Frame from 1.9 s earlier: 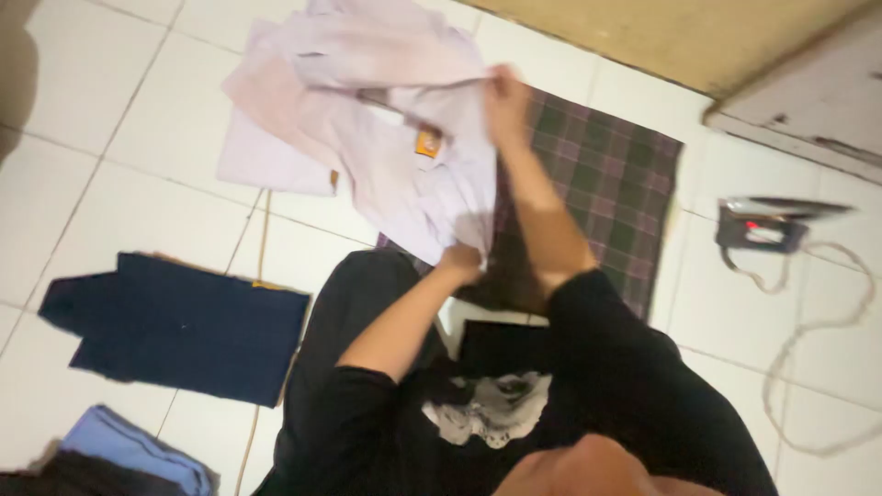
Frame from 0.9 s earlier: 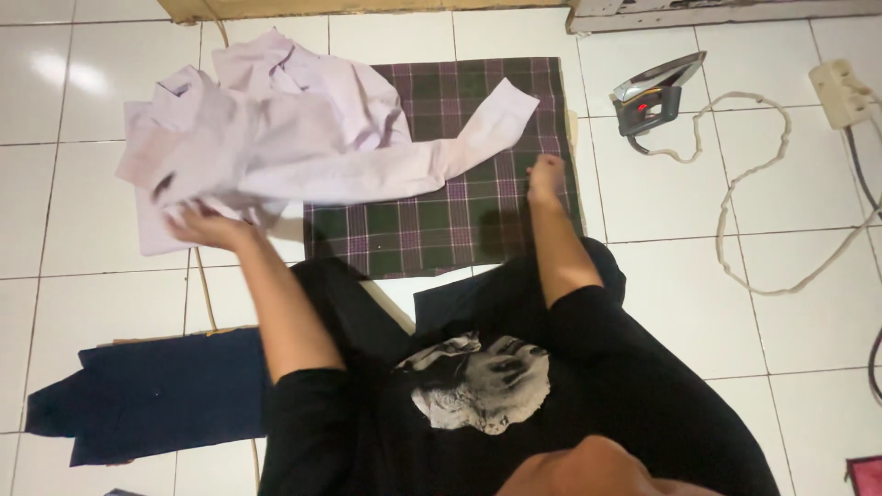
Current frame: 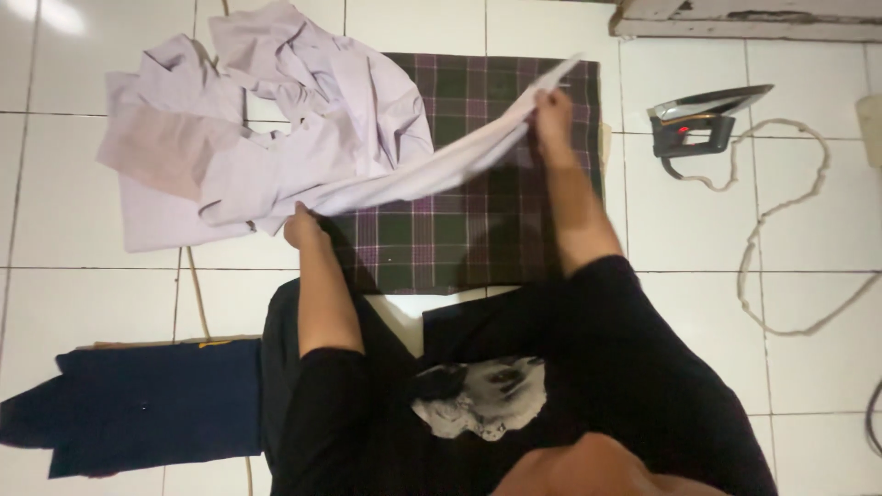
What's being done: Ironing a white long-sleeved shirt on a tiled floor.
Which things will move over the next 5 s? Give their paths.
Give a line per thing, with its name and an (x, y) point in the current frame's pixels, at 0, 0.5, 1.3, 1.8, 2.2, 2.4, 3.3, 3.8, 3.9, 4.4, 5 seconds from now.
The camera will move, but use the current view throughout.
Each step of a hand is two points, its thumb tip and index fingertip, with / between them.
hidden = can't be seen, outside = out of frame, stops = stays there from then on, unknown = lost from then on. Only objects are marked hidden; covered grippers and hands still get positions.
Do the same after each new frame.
white long-sleeved shirt: (317, 145) (329, 167) (338, 160) (333, 142) (341, 148) (336, 151) (334, 155) (339, 157) (339, 161) (329, 165) (347, 163)
dark gray corded electric iron: (696, 124) (696, 124) (696, 124) (696, 124) (696, 124) (696, 124) (696, 124) (728, 149) (724, 149) (541, 174) (481, 230)
left hand: (296, 197)/(306, 208) (286, 213)/(297, 213) (299, 214)/(312, 215) (285, 206)/(315, 201) (279, 189)/(292, 189) (306, 185)/(329, 190) (292, 217)/(249, 240) (495, 247)/(497, 214) (473, 239)/(464, 201) (306, 226)/(289, 242) (325, 225)/(324, 238)
right hand: (536, 92)/(532, 95) (583, 200)/(589, 198) (412, 94)/(415, 83) (455, 173)/(466, 145) (566, 190)/(556, 170) (578, 215)/(559, 192) (577, 239)/(564, 206) (691, 158)/(734, 170) (698, 150)/(716, 159) (504, 171)/(517, 156) (465, 227)/(476, 212)

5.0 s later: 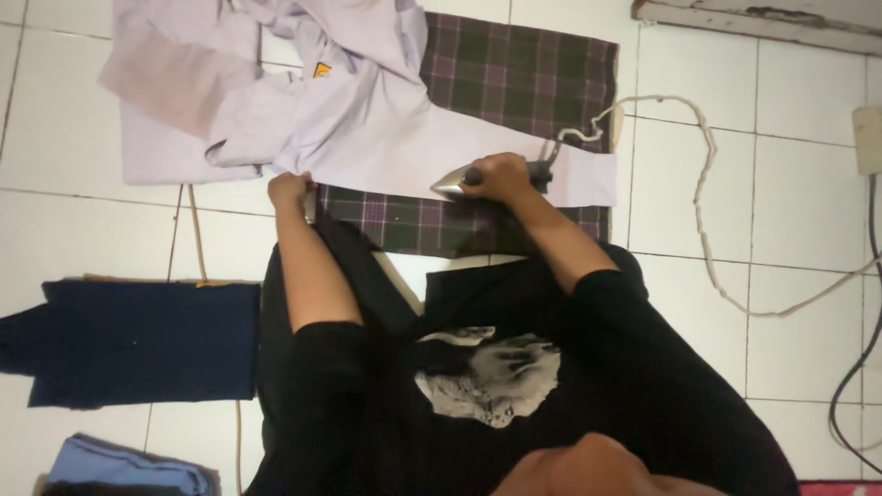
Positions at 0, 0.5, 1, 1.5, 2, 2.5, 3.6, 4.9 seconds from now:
white long-sleeved shirt: (342, 105) (341, 97) (341, 97) (330, 101) (330, 106) (325, 98) stops
dark gray corded electric iron: (493, 179) (425, 183) (421, 187) (457, 181) (354, 185) (379, 179) (475, 176) (453, 148)
left hand: (312, 168)/(310, 182) (315, 174)/(305, 178) (308, 173)/(291, 174) (305, 170)/(292, 168) (263, 156)/(246, 147) (259, 152)/(250, 149) (266, 154)/(254, 148) (266, 142)/(268, 146)
right hand: (461, 186)/(473, 172) (397, 191)/(411, 176) (395, 200)/(409, 180) (435, 179)/(450, 164) (328, 184)/(347, 173) (360, 184)/(381, 173) (455, 173)/(472, 166) (433, 143)/(453, 135)

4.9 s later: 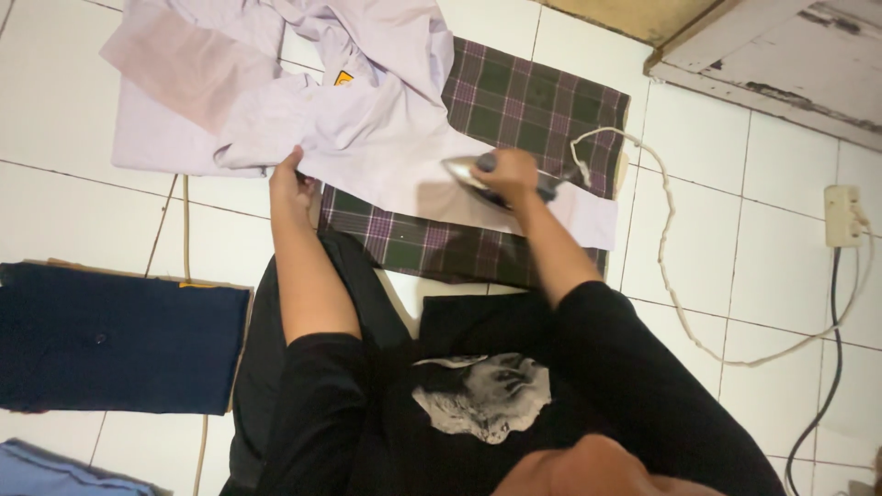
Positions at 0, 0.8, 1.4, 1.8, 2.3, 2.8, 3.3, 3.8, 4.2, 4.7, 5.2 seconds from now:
dark gray corded electric iron: (499, 180) (478, 145) (438, 156) (466, 136) (461, 140) (471, 177) (415, 155) (465, 156) (478, 153) (442, 178) (403, 189)
left hand: (300, 145)/(300, 150) (298, 145)/(299, 148) (298, 152)/(296, 155) (300, 151)/(297, 155) (299, 153)/(294, 152) (298, 147)/(296, 142) (300, 149)/(298, 148) (297, 147)/(294, 145) (292, 148)/(289, 150) (293, 156)/(292, 149) (280, 145)/(271, 131)
right hand: (470, 170)/(488, 165) (451, 138)/(470, 129) (406, 171)/(421, 153) (436, 146)/(450, 133) (431, 153)/(445, 134) (440, 174)/(456, 165) (379, 142)/(402, 140) (435, 131)/(455, 131) (453, 126)/(473, 126) (412, 197)/(424, 181) (365, 186)/(384, 171)

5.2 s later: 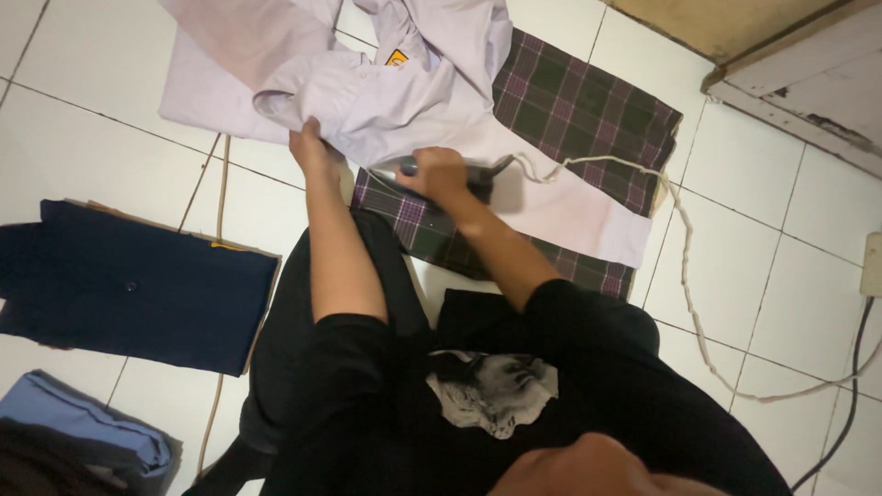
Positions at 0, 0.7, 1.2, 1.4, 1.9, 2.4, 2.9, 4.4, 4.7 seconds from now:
dark gray corded electric iron: (433, 178) (460, 181) (461, 164) (498, 149) (454, 167) (496, 155) (525, 163) (560, 221) (502, 208)
left hand: (315, 121)/(307, 105) (340, 130)/(321, 118) (333, 131)/(317, 120) (333, 131)/(319, 121) (344, 146)/(326, 138) (344, 148)/(321, 128) (345, 149)/(323, 129) (362, 144)/(364, 151) (359, 144)/(360, 153)
right hand: (395, 171)/(416, 158) (427, 165)/(451, 166) (430, 145)/(450, 145) (472, 125)/(493, 123) (421, 186)/(435, 166) (464, 164)/(481, 150) (493, 157)/(513, 148) (533, 210)/(554, 209) (475, 201)/(495, 195)

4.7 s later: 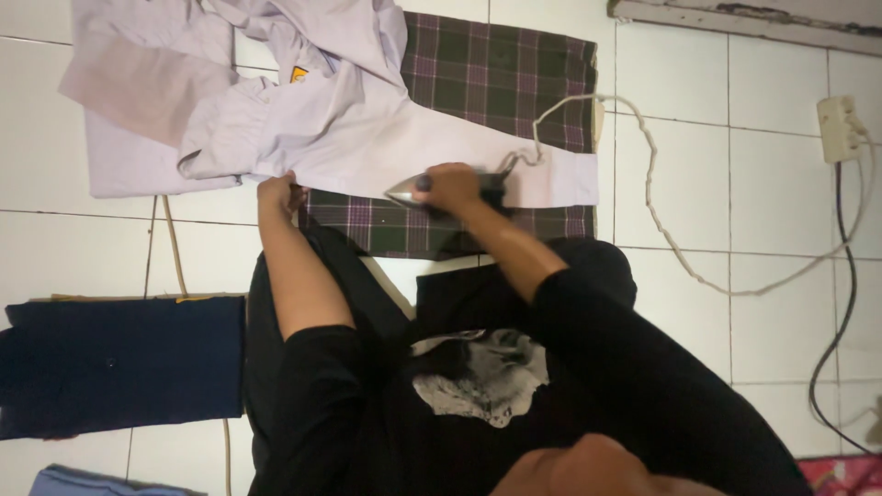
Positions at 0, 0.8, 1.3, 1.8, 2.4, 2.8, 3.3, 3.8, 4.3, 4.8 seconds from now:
white long-sleeved shirt: (321, 106) (319, 111) (324, 108) (320, 109) (327, 111) (332, 104) (332, 106) (346, 98) (336, 92) (319, 101)
dark gray corded electric iron: (444, 190) (495, 186) (458, 175) (479, 154) (505, 140) (504, 191) (524, 96) (516, 90) stops
left hand: (293, 169)/(297, 176) (294, 174)/(297, 179) (293, 171)/(297, 182) (295, 165)/(301, 172) (290, 163)/(296, 173) (292, 158)/(298, 167) (288, 156)/(297, 161) (344, 142)/(354, 147) (287, 93)/(306, 81) (278, 123)/(288, 119)
right hand: (411, 192)/(430, 181) (464, 176)/(478, 174) (424, 167)/(446, 163) (446, 136)/(470, 133) (474, 124)/(499, 124) (472, 198)/(487, 188) (488, 80)/(514, 73) (551, 210)/(563, 172) (539, 182)/(535, 168) (497, 98)/(515, 67)

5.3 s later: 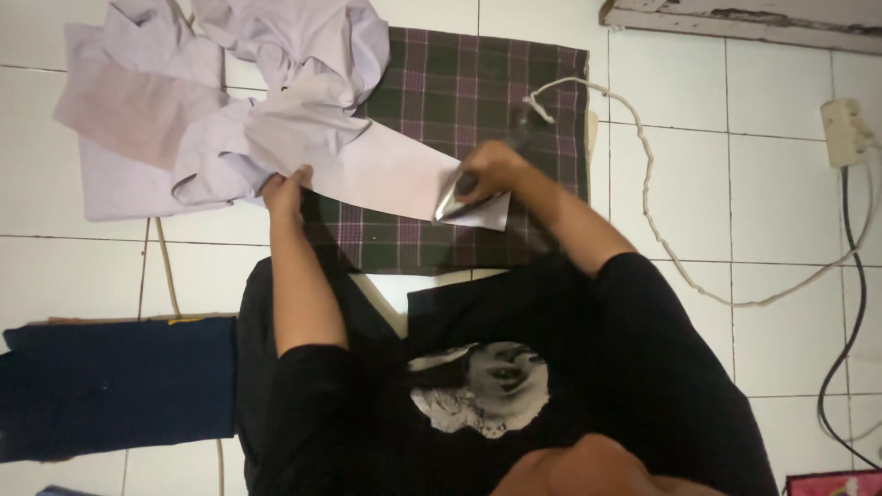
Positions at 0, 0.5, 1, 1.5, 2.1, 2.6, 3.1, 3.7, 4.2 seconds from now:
dark gray corded electric iron: (477, 179) (460, 201) (468, 199) (473, 200) (472, 191) (468, 168) (459, 181) (482, 149) (528, 209)
left hand: (307, 165)/(302, 172) (299, 168)/(295, 180) (316, 174)/(309, 180) (321, 180)/(308, 179) stops
right hand: (459, 199)/(471, 178) (447, 230)/(456, 211) (464, 234)/(464, 220) (465, 236)/(465, 222) (458, 224)/(458, 214) (442, 187)/(451, 178) (443, 206)/(450, 198) (459, 167)/(471, 152) (498, 216)/(511, 216)

